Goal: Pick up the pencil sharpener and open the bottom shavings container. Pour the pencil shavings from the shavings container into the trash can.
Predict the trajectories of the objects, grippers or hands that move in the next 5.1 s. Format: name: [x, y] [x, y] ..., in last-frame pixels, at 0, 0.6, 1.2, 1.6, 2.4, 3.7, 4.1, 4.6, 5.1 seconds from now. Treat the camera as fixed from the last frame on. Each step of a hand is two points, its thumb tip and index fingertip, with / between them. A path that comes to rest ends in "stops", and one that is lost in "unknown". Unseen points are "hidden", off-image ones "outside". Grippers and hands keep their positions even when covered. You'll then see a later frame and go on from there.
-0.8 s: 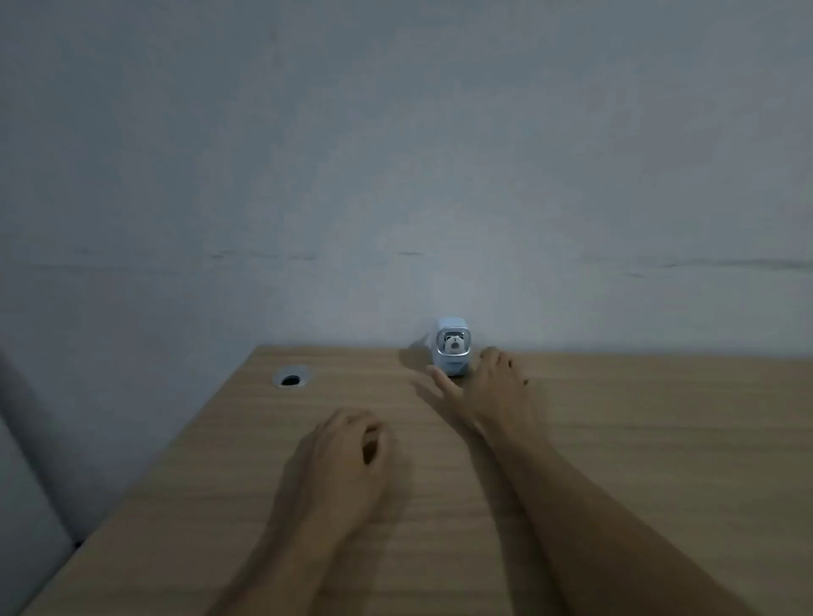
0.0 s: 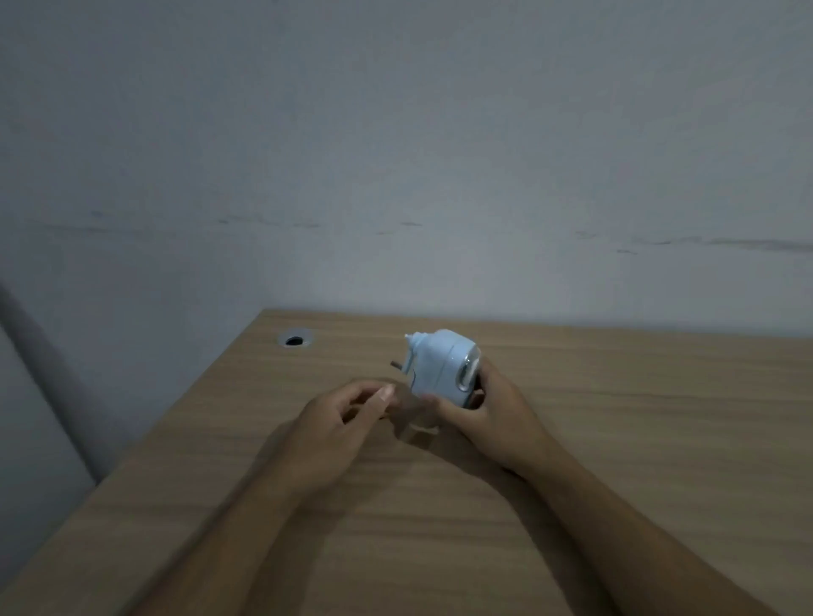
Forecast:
light blue pencil sharpener: [443, 367] [436, 465] [458, 461] [452, 447] stops
translucent blue shavings container: hidden [410, 504] [377, 505] [352, 565] outside outside outside outside outside
brown pencil shavings: hidden hidden [394, 528] outside hidden hidden outside outside outside
left hand: [385, 389]/[399, 388] [405, 505]/[416, 458] [343, 524]/[359, 469] [315, 597]/[331, 517] outside outside outside outside outside
right hand: [427, 398]/[438, 358] [437, 520]/[425, 443] [458, 523]/[442, 433] [492, 573]/[509, 445] unknown

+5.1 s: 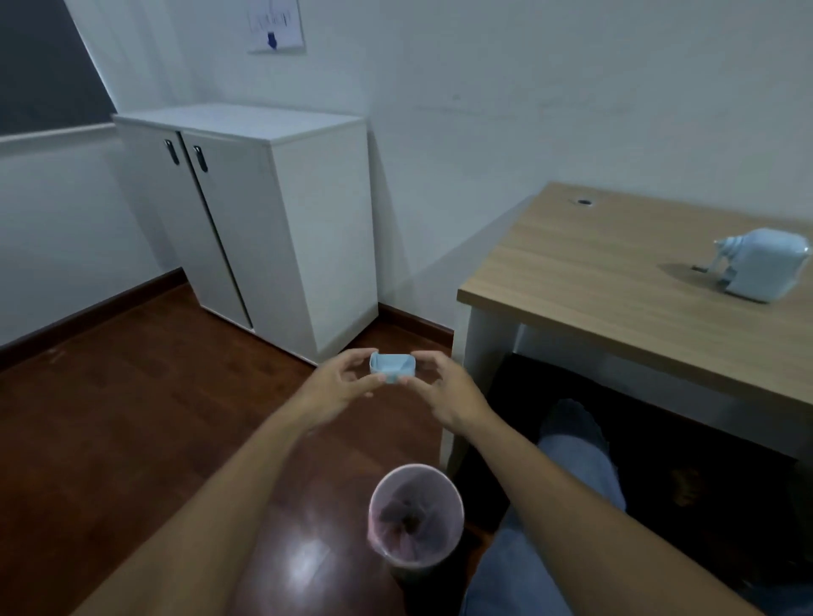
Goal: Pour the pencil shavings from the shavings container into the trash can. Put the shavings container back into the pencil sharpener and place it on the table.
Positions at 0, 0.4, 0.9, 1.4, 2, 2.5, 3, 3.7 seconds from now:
light blue pencil sharpener: [765, 264] [765, 264] [765, 264] [752, 259] [736, 257] [739, 257] [717, 256] [721, 244]
translucent blue shavings container: [393, 367] [413, 279] [606, 242] [701, 259] [699, 250] [700, 250] [709, 256] hidden
left hand: [384, 378]/[377, 351] [409, 284]/[401, 264] [599, 246]/[591, 228] [695, 262]/[686, 242] [685, 249]/[694, 232] [688, 255]/[692, 235] [732, 249]/[692, 201] [679, 247]/[706, 223]
right hand: [399, 376]/[412, 350] [431, 285]/[437, 259] [743, 204]/[742, 184] [765, 270]/[774, 243] [763, 261]/[757, 233] [767, 254]/[763, 236] [748, 251]/[751, 236] [733, 257]/[750, 224]

